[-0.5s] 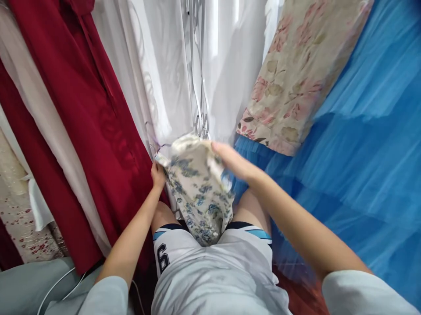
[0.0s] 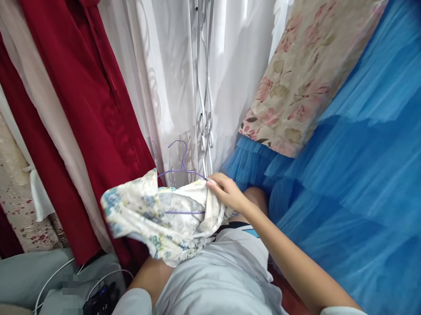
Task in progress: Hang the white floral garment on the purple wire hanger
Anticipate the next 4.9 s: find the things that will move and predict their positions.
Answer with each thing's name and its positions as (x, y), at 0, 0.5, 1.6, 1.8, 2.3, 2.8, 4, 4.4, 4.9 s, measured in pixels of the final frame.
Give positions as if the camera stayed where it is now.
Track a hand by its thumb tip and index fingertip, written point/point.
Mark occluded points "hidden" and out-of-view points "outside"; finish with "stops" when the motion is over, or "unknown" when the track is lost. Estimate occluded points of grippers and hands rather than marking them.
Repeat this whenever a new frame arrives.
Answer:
white garment with blue flowers: (172, 219) (213, 181) (212, 183) (214, 185) (215, 182) (210, 179) (226, 180) (227, 201) (225, 209)
purple wire hanger: (183, 186) (229, 138) (215, 139) stops
right hand: (209, 183)/(209, 183) (251, 139)/(258, 150) (212, 210)/(217, 217) (217, 210)/(223, 219) (215, 214)/(219, 224) (222, 139)/(221, 144) (252, 174)/(251, 179) (228, 184)/(227, 186) (235, 178)/(237, 182)

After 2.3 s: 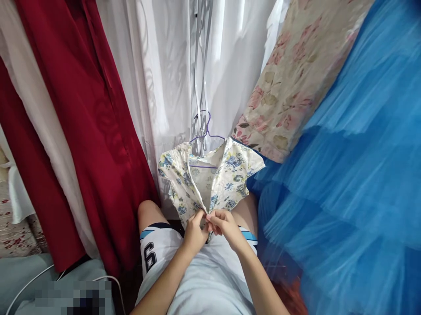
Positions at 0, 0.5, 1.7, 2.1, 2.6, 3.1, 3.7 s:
white garment with blue flowers: (208, 184) (203, 180) (219, 182) (219, 202) (217, 210) (195, 192) (189, 194)
left hand: (209, 221)/(210, 222) (213, 227)/(218, 224) (193, 179)/(193, 184) (218, 172)/(220, 175) (196, 212)/(191, 213) (165, 156)/(168, 159) (152, 155)/(157, 156)
right hand: (207, 215)/(211, 226) (216, 142)/(215, 146) (244, 177)/(242, 181) (221, 186)/(220, 188) (228, 180)/(230, 184) (214, 163)/(216, 167) (208, 168)/(213, 172)

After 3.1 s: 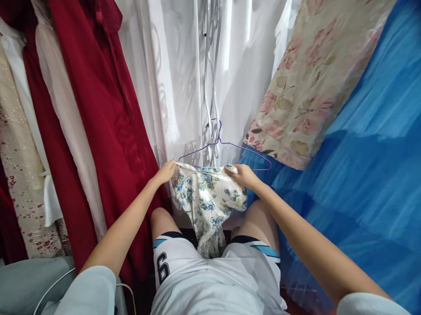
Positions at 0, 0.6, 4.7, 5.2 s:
purple wire hanger: (221, 154) (223, 155) (210, 156) (210, 156)
left hand: (177, 165)/(179, 168) (165, 164)/(169, 166) (185, 205)/(195, 203) (196, 217)/(186, 206)
right hand: (226, 172)/(228, 176) (221, 177)/(225, 181) (220, 211)/(221, 203) (216, 208)/(215, 216)

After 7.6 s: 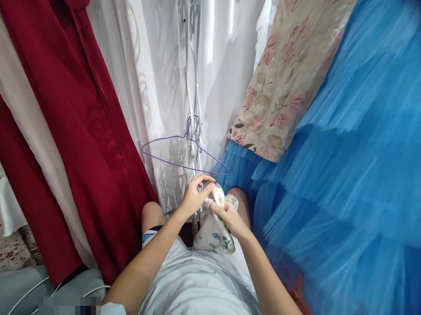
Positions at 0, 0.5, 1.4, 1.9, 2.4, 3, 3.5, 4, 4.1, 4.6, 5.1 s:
white garment with blue flowers: (216, 226) (222, 193) (199, 189) (194, 188) (139, 239) (181, 207) (197, 190) (195, 191) (194, 190) (201, 186) (201, 185)
purple wire hanger: (186, 151) (186, 151) (189, 149) (191, 144) (144, 181) (193, 173) (197, 148) (195, 150) stops
left hand: (215, 185)/(217, 182) (195, 195)/(193, 202) (157, 145)/(157, 140) (168, 151)/(168, 148) (173, 160)/(172, 161) unknown
right hand: (211, 202)/(214, 213) (233, 152)/(235, 155) (216, 149)/(215, 153) (239, 148)/(235, 150) (190, 202)/(185, 166) (222, 184)/(223, 158) (230, 165)/(226, 139) (199, 201)/(205, 210) (191, 202)/(197, 212) (203, 209)/(203, 220) (203, 149)/(202, 156)

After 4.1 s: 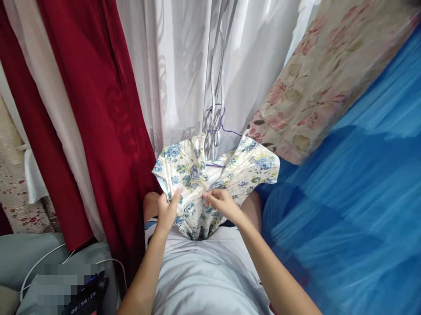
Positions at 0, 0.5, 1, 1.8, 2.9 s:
white garment with blue flowers: (207, 184) (215, 181) (217, 179) (212, 181) (224, 201)
left hand: (180, 191)/(179, 189) (215, 211)/(216, 213) (216, 224)/(221, 223) (173, 122)/(177, 126) (215, 172)/(218, 173)
right hand: (204, 195)/(208, 205) (216, 204)/(216, 214) (224, 142)/(223, 149) (216, 176)/(216, 183) unknown

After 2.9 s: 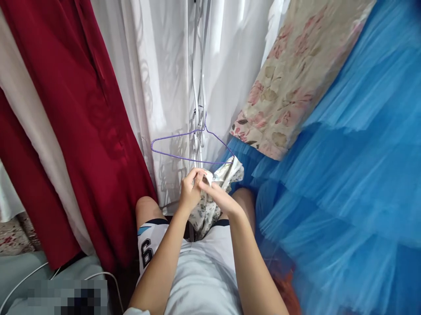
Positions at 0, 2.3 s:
white garment with blue flowers: (212, 199) (202, 185)
left hand: (201, 172)/(205, 173) (167, 141)/(162, 151)

